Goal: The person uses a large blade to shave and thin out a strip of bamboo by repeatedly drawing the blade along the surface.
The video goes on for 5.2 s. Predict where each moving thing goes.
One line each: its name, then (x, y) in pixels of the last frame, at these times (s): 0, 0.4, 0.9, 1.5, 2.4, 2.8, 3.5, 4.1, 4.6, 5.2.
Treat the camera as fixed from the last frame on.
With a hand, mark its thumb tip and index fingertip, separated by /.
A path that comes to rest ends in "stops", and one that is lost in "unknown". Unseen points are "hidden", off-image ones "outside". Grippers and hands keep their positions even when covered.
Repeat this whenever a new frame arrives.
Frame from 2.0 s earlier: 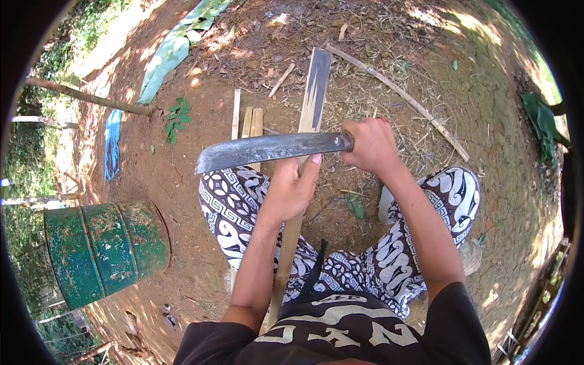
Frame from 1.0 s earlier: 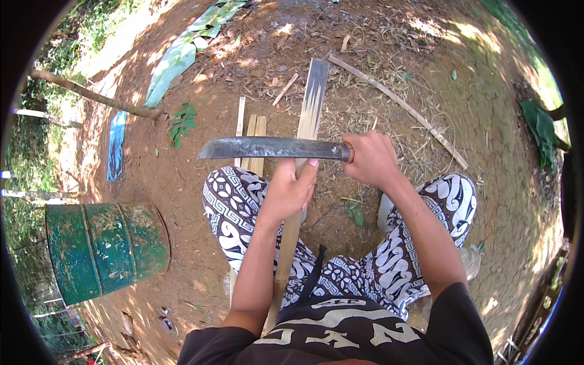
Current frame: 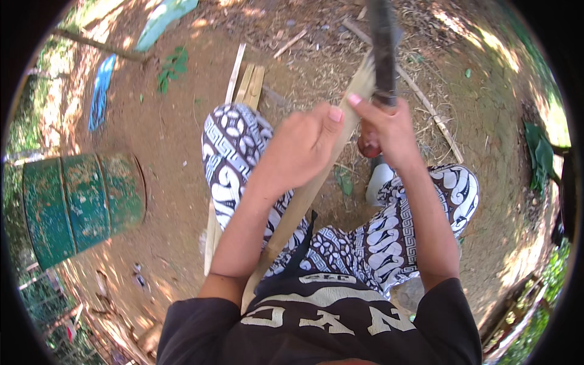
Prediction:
machete with a reddish handle: (384, 59) (459, 94) (455, 83) (454, 84) (444, 79) stops
long flat bamboo strip: (315, 181) (364, 211) (367, 241) (370, 242) (370, 241) stops
black smartphone: hidden (238, 215) (238, 215) (238, 215) (242, 214) (240, 215) (246, 214) (234, 208) (240, 207) (240, 203)
left hand: (336, 104)/(332, 125) (239, 154)/(243, 155) (283, 219)/(282, 214) (275, 232)/(280, 228) (282, 232)/(286, 230) (282, 232)/(286, 231) (283, 221)/(286, 219) (287, 234)/(287, 215) (287, 230)/(288, 207) (286, 223)/(280, 203)
right hand: (351, 98)/(373, 119) (437, 122)/(418, 120) (447, 115)/(433, 119) (450, 116)/(433, 119) (442, 110)/(425, 115) stops

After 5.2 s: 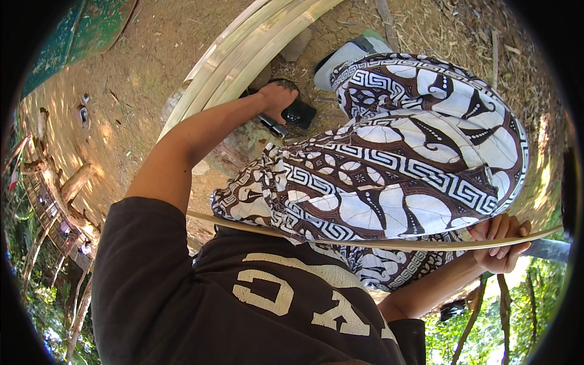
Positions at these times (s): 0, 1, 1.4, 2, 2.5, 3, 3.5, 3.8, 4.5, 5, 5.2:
machete with a reddish handle: (547, 249) (548, 250) (550, 249) (549, 250) (546, 251) (547, 251) (551, 231) (554, 224) (547, 243) (502, 107) (480, 102)
long flat bamboo strip: (392, 245) (393, 246) (389, 247) (388, 247) (387, 247) (432, 236) (446, 219) (446, 225) (470, 223) (444, 187) (429, 179)
black smartphone: (297, 112) (303, 108) (305, 108) (302, 113) (281, 129) hidden hidden hidden hidden hidden hidden
left hand: (282, 121)/(289, 95) (287, 117)/(290, 94) (291, 117)/(292, 93) (291, 122)/(292, 99) (275, 123)/(277, 119) (266, 125)/(267, 115) (274, 99)/(267, 89) (512, 139)/(502, 106) (524, 217)/(517, 205) (504, 176)/(493, 176) (490, 168)/(478, 170)
right hand: (527, 247)/(522, 235) (528, 246)/(521, 235) (528, 246)/(521, 236) (528, 246)/(521, 234) (528, 247)/(522, 236) (524, 238)/(522, 225) (524, 210)/(510, 220) (527, 205)/(513, 214) (532, 228)/(519, 230) (481, 185)/(484, 183) (473, 181)/(476, 179)

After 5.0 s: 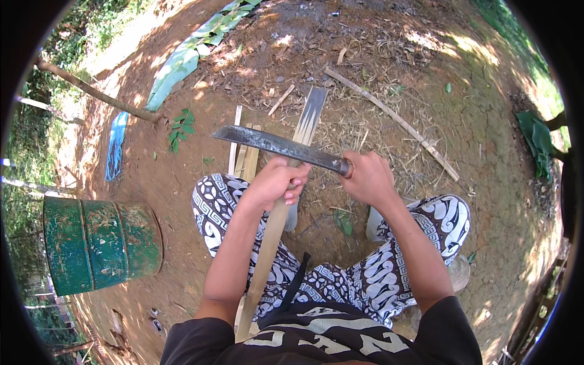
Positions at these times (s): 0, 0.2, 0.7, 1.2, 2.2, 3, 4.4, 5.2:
machete with a reddish handle: (287, 148) (291, 158) (310, 125) (361, 108) (295, 144) (376, 93) (303, 157) (283, 144)
long flat bamboo strip: (278, 214) (281, 218) (280, 223) (302, 225) (292, 209) (285, 216) (281, 225) (281, 218)
left hand: (312, 163)/(298, 177) (313, 171)/(300, 185) (319, 172)/(310, 179) (329, 179)/(338, 185) (304, 165)/(315, 177) (301, 169)/(311, 177) (312, 177)/(310, 170) (305, 173)/(310, 172)
right hand: (348, 172)/(350, 168) (350, 176)/(352, 173) (326, 169)/(338, 178) (339, 153)/(350, 166) (350, 172)/(353, 169) (380, 132)/(382, 137) (353, 163)/(355, 158) (336, 165)/(344, 165)

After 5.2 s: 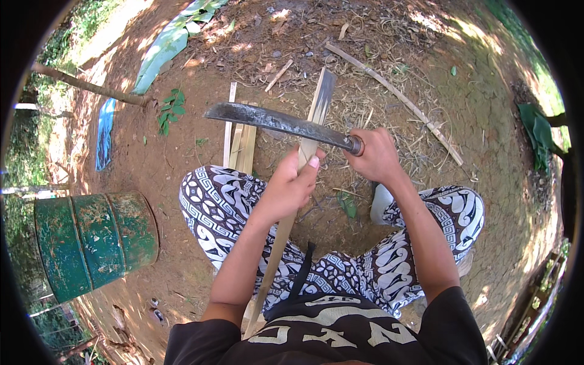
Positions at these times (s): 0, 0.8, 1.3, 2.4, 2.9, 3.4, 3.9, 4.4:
machete with a reddish handle: (289, 124) (339, 93) (300, 125) (384, 83) (281, 159) (382, 62) (285, 137) (301, 141)
left hand: (318, 159)/(322, 157) (322, 169)/(322, 167) (311, 154)/(321, 156) (299, 148)/(311, 156) (308, 154)/(316, 171) (302, 148)/(313, 167) (320, 154)/(323, 162) (319, 161)/(322, 169)
right hand: (349, 148)/(357, 149) (378, 125)/(378, 123) (361, 151)/(365, 150) (385, 116)/(388, 121) (347, 164)/(351, 158) (390, 111)/(392, 116) (349, 157)/(353, 155) (356, 145)/(358, 140)

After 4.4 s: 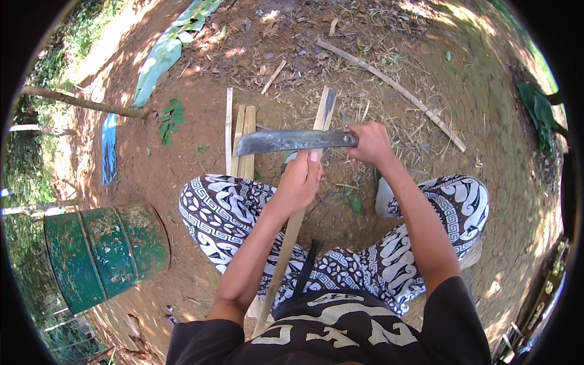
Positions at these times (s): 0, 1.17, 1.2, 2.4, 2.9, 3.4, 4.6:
machete with a reddish handle: (299, 140) (306, 137) (306, 137) (350, 86) (298, 114) (355, 82) (360, 73)
long flat bamboo strip: (297, 214) (294, 214) (293, 215) (291, 213) (291, 201) (286, 216) (287, 210)
left hand: (315, 158)/(320, 165) (318, 157)/(324, 161) (318, 157)/(323, 160) (306, 164)/(322, 171) (297, 145)/(317, 153) (302, 157)/(318, 167) (304, 153)/(322, 164)
right hand: (354, 139)/(356, 134) (358, 144)/(358, 137) (359, 142)/(358, 135) (377, 125)/(377, 122) (358, 139)/(361, 138) (381, 121)/(383, 120) (379, 116)/(382, 120)

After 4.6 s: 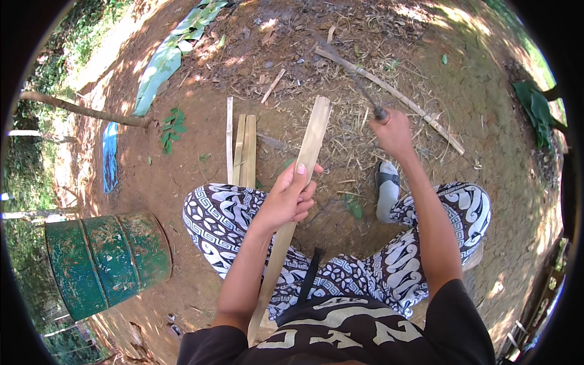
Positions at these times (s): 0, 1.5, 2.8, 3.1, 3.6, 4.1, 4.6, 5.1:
machete with a reddish handle: (356, 80) (300, 125) (386, 89) (309, 104) (292, 122) (368, 79) (284, 143) (331, 77)
left hand: (304, 163)/(321, 174) (314, 164)/(324, 171) (311, 175)/(322, 182) (310, 169)/(322, 173) (318, 181)/(328, 177) (307, 173)/(315, 171) (313, 182)/(322, 180) (310, 170)/(318, 169)
right hand: (376, 123)/(379, 127) (358, 137)/(362, 134) (399, 118)/(401, 122) (360, 132)/(366, 134) (360, 137)/(363, 137) (386, 117)/(388, 124) (353, 144)/(354, 142) (365, 123)/(372, 127)

